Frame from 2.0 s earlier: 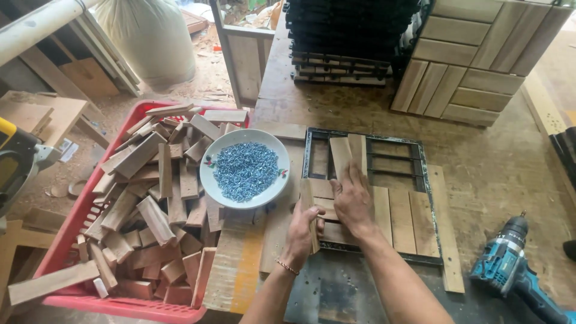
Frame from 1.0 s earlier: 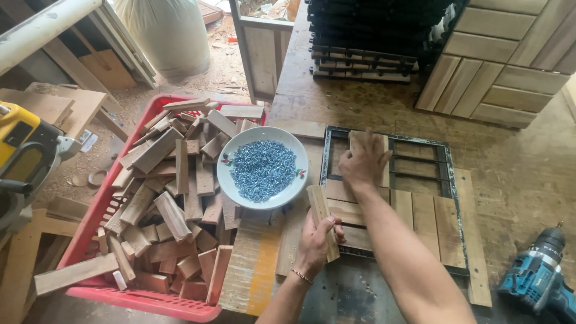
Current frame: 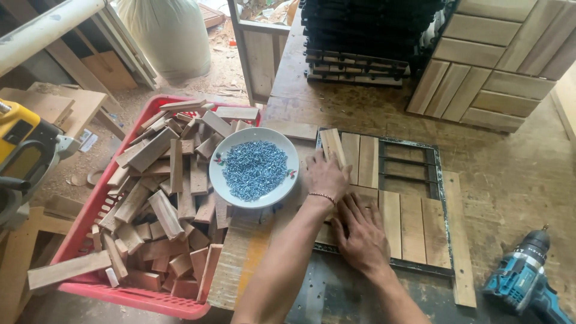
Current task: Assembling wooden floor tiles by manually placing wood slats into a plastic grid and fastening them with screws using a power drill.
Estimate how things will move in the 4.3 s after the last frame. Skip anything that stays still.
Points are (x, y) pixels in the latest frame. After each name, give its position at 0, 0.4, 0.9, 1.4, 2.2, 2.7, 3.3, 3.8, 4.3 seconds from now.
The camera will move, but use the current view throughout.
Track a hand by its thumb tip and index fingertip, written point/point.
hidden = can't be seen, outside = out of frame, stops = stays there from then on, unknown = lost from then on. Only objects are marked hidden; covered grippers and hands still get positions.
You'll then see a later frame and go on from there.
left hand: (351, 164)/(332, 152) (334, 168)/(328, 166) (329, 160)/(332, 159) (355, 147)/(342, 128) (366, 183)/(360, 163) (381, 255)/(361, 204) (286, 256)/(289, 250) (229, 221)/(213, 206) (183, 277)/(184, 263)
right hand: (333, 221)/(336, 194) (334, 221)/(338, 194) (333, 223)/(339, 196) (334, 225)/(340, 198) (384, 185)/(402, 160) (373, 179)/(377, 164) (354, 213)/(365, 190) (285, 257)/(283, 232) (224, 269)/(237, 231)

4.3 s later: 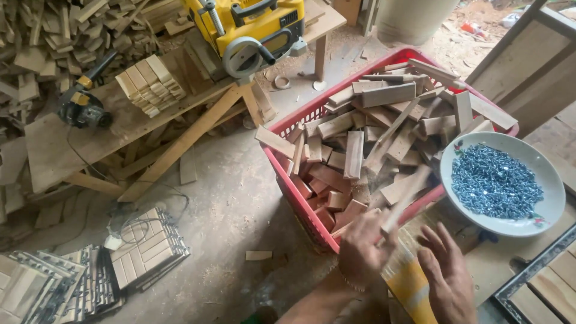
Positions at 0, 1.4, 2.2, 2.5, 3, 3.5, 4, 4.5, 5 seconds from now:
cream-faced wooden slat: (405, 200) (423, 220) outside outside outside outside outside outside outside
two-tone tan wooden slat: hidden (402, 217) outside outside outside outside outside outside outside
left hand: (394, 226)/(389, 213) (398, 217)/(391, 187) outside outside outside outside outside outside outside
right hand: (424, 249)/(439, 223) (408, 225)/(392, 220) outside outside outside outside outside outside outside

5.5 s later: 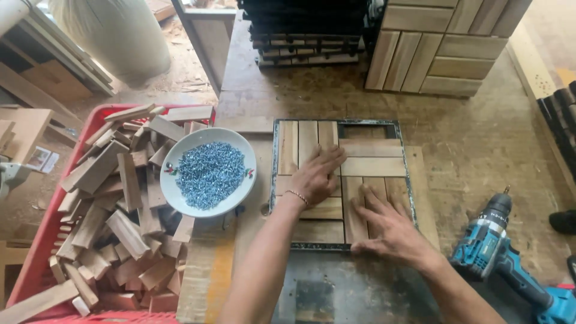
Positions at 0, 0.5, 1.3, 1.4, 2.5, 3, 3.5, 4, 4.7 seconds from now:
whitish wooden slat: (128, 234) (128, 234) (128, 234) (128, 234) (128, 234) (128, 234) (136, 237) (124, 257) (86, 323)
left hand: (337, 175)/(346, 154) (299, 192)/(264, 169) (336, 210)/(281, 176) (336, 212)/(280, 175) (387, 205)/(359, 162) (138, 257)/(141, 251) (162, 245)/(134, 245) (137, 266)/(143, 267) outside
right hand: (350, 248)/(353, 200) (341, 249)/(345, 208) (382, 179)/(408, 164) (380, 179)/(408, 164) (370, 162)/(389, 142) (364, 187)/(375, 174) (348, 213)/(354, 197) (164, 281)/(152, 267) (128, 319)/(136, 309)

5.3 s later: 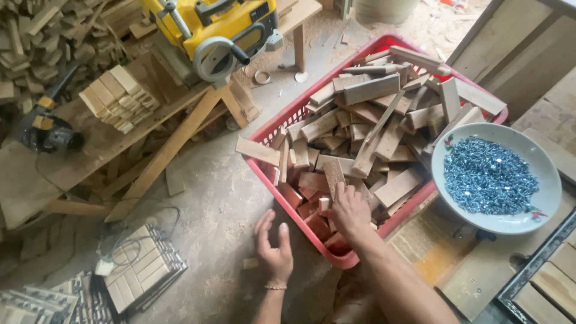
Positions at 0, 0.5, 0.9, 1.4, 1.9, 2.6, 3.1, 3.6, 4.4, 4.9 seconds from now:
brown wooden slat: (335, 180) (331, 188) (335, 178) (394, 197) (365, 204) (530, 266) outside outside outside outside
plain beige wooden slat: hidden hidden hidden (328, 185) (340, 189) (423, 221) (336, 178) (324, 186) hidden hidden
left hand: (281, 225)/(273, 213) (319, 196)/(310, 183) (321, 206)/(321, 191) (328, 194)/(328, 190) (362, 228)/(361, 208) (457, 241)/(451, 220) (371, 196)/(345, 181) (333, 183)/(322, 172) outside outside
right hand: (326, 208)/(342, 189) (338, 205)/(344, 193) (358, 199)/(351, 185) (403, 199)/(383, 205) (355, 233)/(359, 200) (574, 306)/(538, 268) outside outside outside outside

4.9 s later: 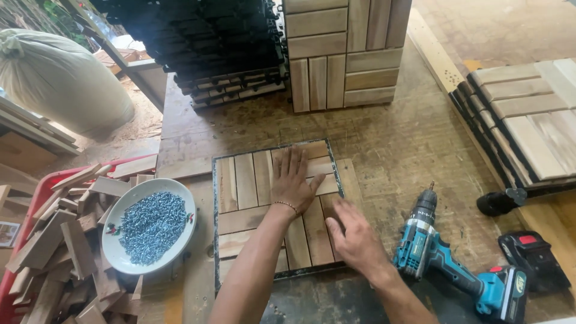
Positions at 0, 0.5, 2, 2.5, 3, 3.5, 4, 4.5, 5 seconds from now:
left hand: (323, 175)/(303, 151) (288, 229)/(261, 197) (143, 295)/(169, 278) (152, 297)/(175, 286) (166, 290)/(184, 286) (178, 291)/(194, 288) (211, 281)/(215, 279) (203, 280)/(210, 278) (188, 290)/(195, 291)
right hand: (329, 221)/(334, 198) (319, 190)/(330, 169) outside outside outside outside outside outside outside

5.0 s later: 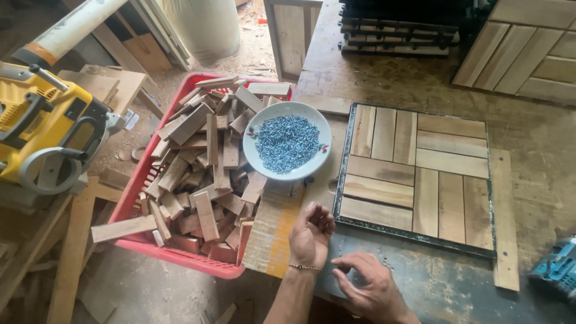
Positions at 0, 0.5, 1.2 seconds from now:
left hand: (313, 204)/(318, 207) (319, 193)/(318, 189) (311, 207)/(311, 207)
right hand: (333, 276)/(331, 265) (430, 238)/(435, 218) (312, 281)/(313, 262)

